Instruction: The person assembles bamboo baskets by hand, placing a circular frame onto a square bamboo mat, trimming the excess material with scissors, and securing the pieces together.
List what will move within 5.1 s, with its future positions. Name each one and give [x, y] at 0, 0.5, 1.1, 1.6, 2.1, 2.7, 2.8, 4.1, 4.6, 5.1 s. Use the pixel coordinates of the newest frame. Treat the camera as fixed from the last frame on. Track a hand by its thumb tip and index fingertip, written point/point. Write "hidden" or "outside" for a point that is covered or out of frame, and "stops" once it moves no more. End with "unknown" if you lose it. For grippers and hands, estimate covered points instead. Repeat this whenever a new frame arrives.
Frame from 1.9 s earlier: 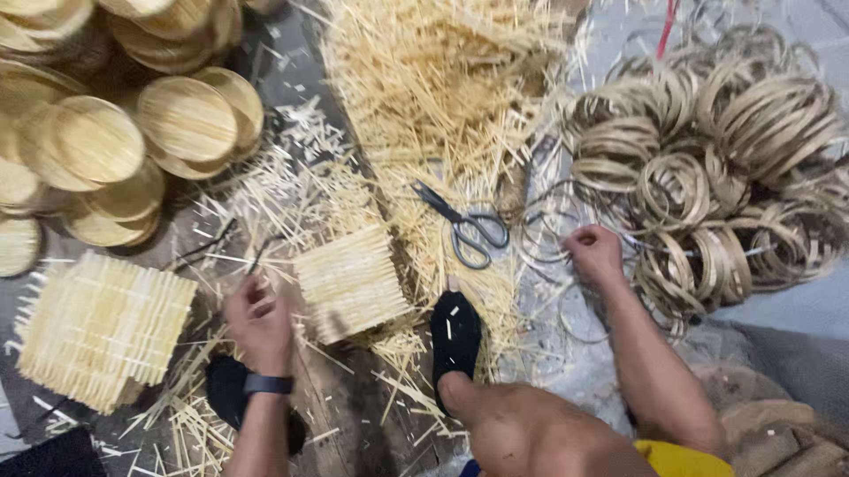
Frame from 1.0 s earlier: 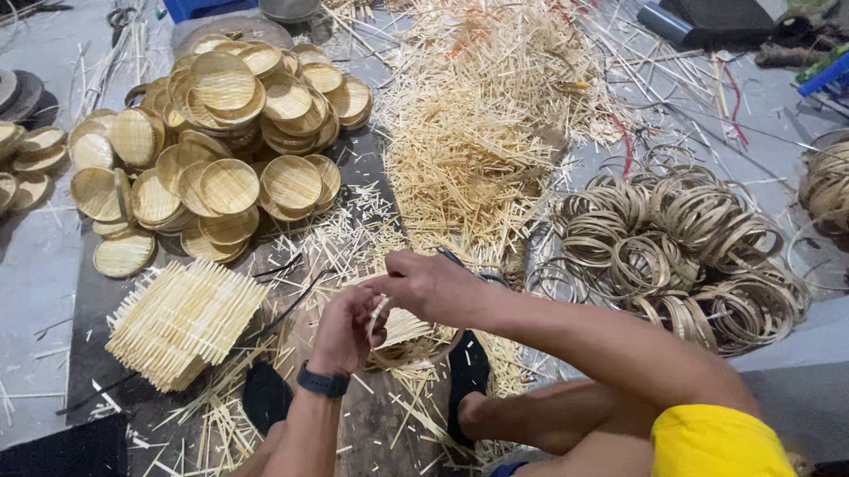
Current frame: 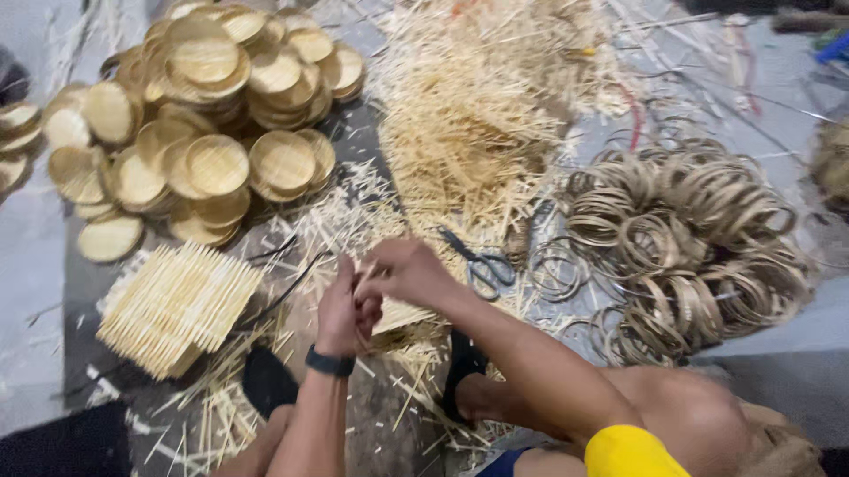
thin bamboo ring: [393, 307] [385, 290] [379, 282] [383, 290] [386, 294] [388, 294] [386, 296] [408, 293] stops
woven bamboo mat: [401, 318] [401, 318] [401, 318] [401, 318] [401, 318] [401, 318] [401, 318] [424, 277] [419, 276] [420, 284]
left hand: [336, 257]/[363, 289] [344, 252]/[345, 269] [344, 279]/[343, 278] [355, 299]/[347, 296] [360, 307]/[353, 301] [360, 299]/[352, 299] [359, 301]/[352, 303] [396, 264]/[395, 257] [387, 265]/[383, 260] [386, 266]/[380, 272]
right hand: [370, 287]/[372, 275] [406, 239]/[415, 262] [408, 268]/[413, 268] [407, 276]/[413, 270] [408, 277]/[414, 273] [414, 278]/[418, 274] [413, 280]/[416, 277] [408, 313]/[414, 321] [413, 310]/[412, 314] [414, 261]/[425, 269]

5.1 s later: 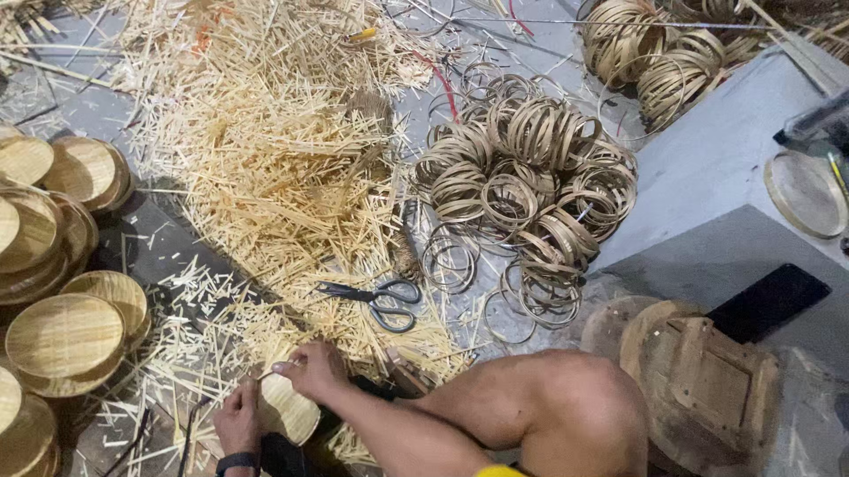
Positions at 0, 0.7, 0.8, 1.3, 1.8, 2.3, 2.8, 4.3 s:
thin bamboo ring: [287, 407] [266, 419] [275, 420] [271, 461] [258, 436] [266, 421] [266, 422] [256, 439]
woven bamboo mat: [288, 404] [266, 418] [269, 416] hidden hidden hidden hidden hidden
grey-handled scissors: [371, 298] [371, 298] [371, 298] [362, 321] [370, 340] [340, 369] [337, 370] [334, 374]
round wooden mold: hidden hidden [285, 426] [272, 461] [259, 433] [269, 420] [270, 422] [261, 437]
left hand: [251, 381]/[251, 387] [250, 409]/[231, 390] [254, 420]/[239, 406] [288, 476]/[258, 462] [293, 435]/[271, 403] [290, 435]/[265, 406] [287, 436]/[259, 405] [286, 435]/[240, 428]
right hand: [274, 369]/[294, 367] [309, 306]/[322, 298] [361, 265]/[370, 256] [386, 347]/[388, 321] [389, 368]/[389, 356] [340, 382]/[347, 350] [344, 376]/[352, 346] [345, 373]/[353, 351]

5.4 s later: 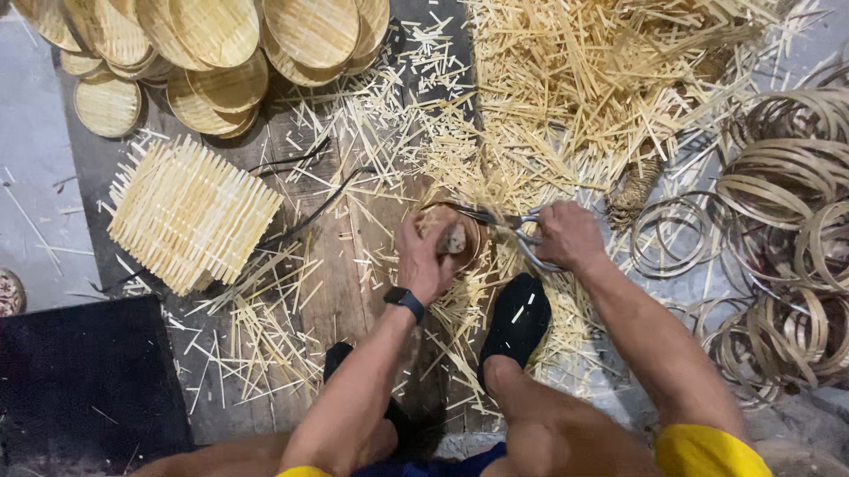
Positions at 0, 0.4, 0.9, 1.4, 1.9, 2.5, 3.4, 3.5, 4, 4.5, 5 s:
thin bamboo ring: [447, 236] [450, 239] [450, 240] [450, 239] [447, 243] [465, 248] [456, 238] [458, 234] [457, 243] [200, 3] [200, 3]
woven bamboo mat: hidden hidden hidden hidden hidden hidden [453, 220] [456, 220] [457, 243] [200, 3] [200, 3]
grey-handled scissors: [508, 223] [510, 224] [517, 228] [520, 231] [577, 198] [579, 205] stops
round wooden mold: [450, 237] [455, 240] [456, 242] [457, 243] [454, 246] [467, 256] [463, 251] [466, 245] [482, 261] [476, 255] [437, 240]
left hand: [450, 257]/[445, 216] [467, 256]/[443, 215] [470, 264]/[444, 219] [465, 274]/[468, 225] [442, 228]/[430, 204] [455, 213]/[452, 212] [433, 244]/[431, 234] [445, 233]/[440, 224] [425, 230]/[428, 220] [334, 185]/[352, 171] [372, 223]/[363, 206]
right hand: [536, 232]/[550, 222] [532, 240]/[548, 221] [529, 244]/[556, 228] [530, 243]/[559, 225] [563, 227]/[603, 219] [492, 234]/[496, 238] [482, 248]/[492, 241] [458, 259]/[485, 239] [499, 256]/[484, 251] [504, 252]/[483, 244] [466, 251]/[463, 254]

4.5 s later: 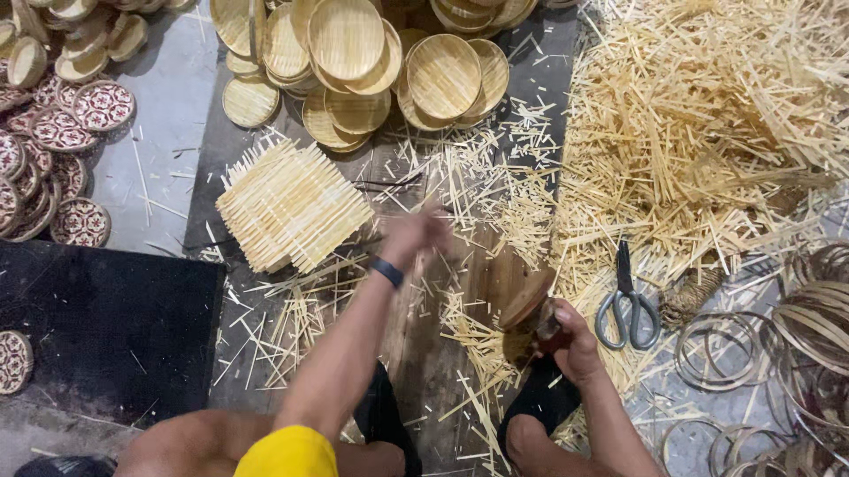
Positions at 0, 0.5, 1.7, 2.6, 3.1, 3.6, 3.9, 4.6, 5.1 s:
round wooden mold: [533, 307] [494, 285] hidden hidden hidden hidden hidden hidden hidden
woven bamboo mat: [295, 205] [295, 205] [502, 279] [526, 280] stops
thin bamboo ring: hidden hidden hidden hidden [738, 343] [708, 372] [670, 315] [551, 375] [532, 322]
left hand: [426, 208]/[443, 202] [444, 252]/[439, 234] [466, 277]/[459, 269] [430, 257]/[417, 242] [479, 257]/[471, 239] [571, 318]/[573, 299] [639, 336]/[645, 319] [531, 227]/[566, 284] [517, 234]/[523, 278]
right hand: [564, 311]/[540, 300] [520, 302]/[513, 305] [527, 292]/[541, 285] [750, 367]/[791, 355] [720, 367]/[723, 338] [713, 355]/[716, 356] [676, 347]/[679, 346] [557, 329]/[567, 323] [520, 291]/[541, 269]

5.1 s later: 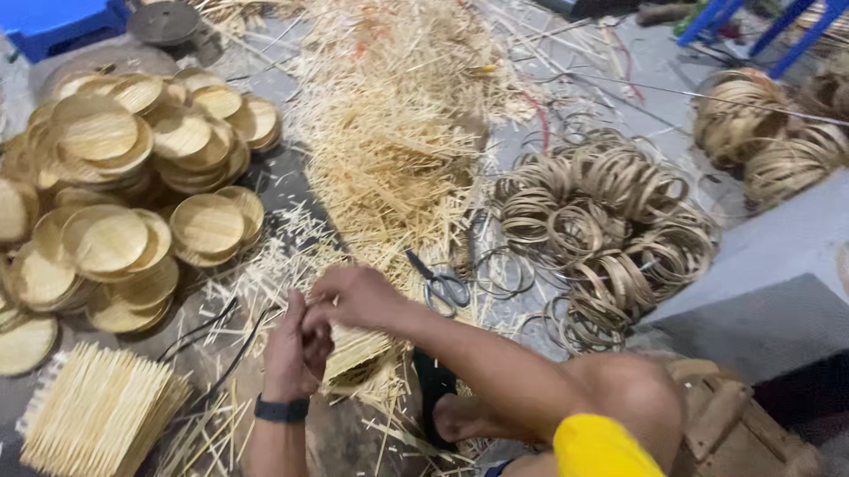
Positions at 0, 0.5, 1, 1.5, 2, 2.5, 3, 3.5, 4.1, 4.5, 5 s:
woven bamboo mat: [356, 347] [356, 347] [356, 347] [356, 347] [356, 347] [356, 347] [356, 347] [349, 314] [352, 318] [346, 320] [346, 327]
thin bamboo ring: [338, 342] [350, 328] [349, 325] [351, 334] [346, 334] [347, 336] [348, 336] [357, 329] [357, 332] [353, 335] [349, 337]
left hand: [287, 294]/[313, 319] [305, 296]/[310, 310] [300, 303]/[304, 314] [320, 345]/[315, 341] [317, 344]/[312, 343] [318, 349]/[310, 348] [321, 348]/[312, 348] [347, 304]/[342, 297] [343, 305]/[342, 304] [342, 301]/[343, 304] [346, 316]/[340, 305]
right hand: [310, 326]/[318, 304] [369, 276]/[375, 301] [371, 288]/[371, 300] [375, 317]/[379, 311] [372, 318]/[377, 315] [370, 319]/[375, 314] [373, 321]/[377, 316] [355, 360]/[360, 372] [357, 364]/[359, 373] [363, 306]/[374, 316] [386, 269]/[398, 281]

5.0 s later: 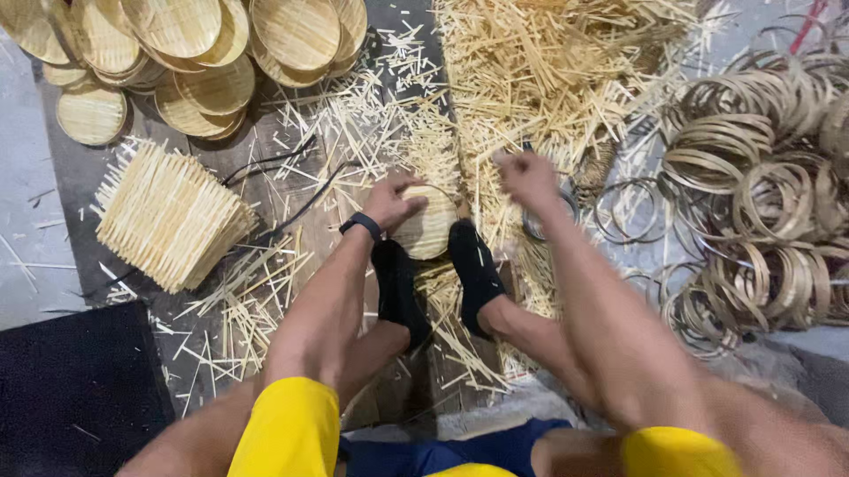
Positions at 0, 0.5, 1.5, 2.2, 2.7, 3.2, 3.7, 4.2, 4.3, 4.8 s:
grey-handled scissors: [550, 212] [545, 198] [503, 235] [504, 211] [509, 209] [504, 211] [494, 211] [492, 213] [500, 218] [490, 215]
round wooden mold: hidden [431, 229] [437, 211] [442, 216] [448, 217] [441, 221] [450, 224] [448, 225] stops
thin bamboo ring: [423, 221] [431, 229] [435, 206] [440, 212] [446, 213] [441, 219] [448, 225] [443, 225] stops
left hand: [426, 198]/[421, 180] [441, 283]/[452, 265] [455, 223]/[414, 198] [457, 232]/[420, 196] [456, 237]/[428, 192] [459, 235]/[422, 202] [447, 245]/[441, 197] [441, 248]/[447, 203] [447, 250]/[442, 205] [462, 240]/[454, 203]
right hand: [493, 156]/[502, 175] [553, 232]/[562, 224] [497, 252]/[520, 242] [521, 230]/[536, 218] [518, 227]/[539, 214] [516, 231]/[536, 214] [509, 225]/[527, 213] [516, 228]/[523, 211] [518, 231]/[526, 216] [510, 231]/[522, 219]

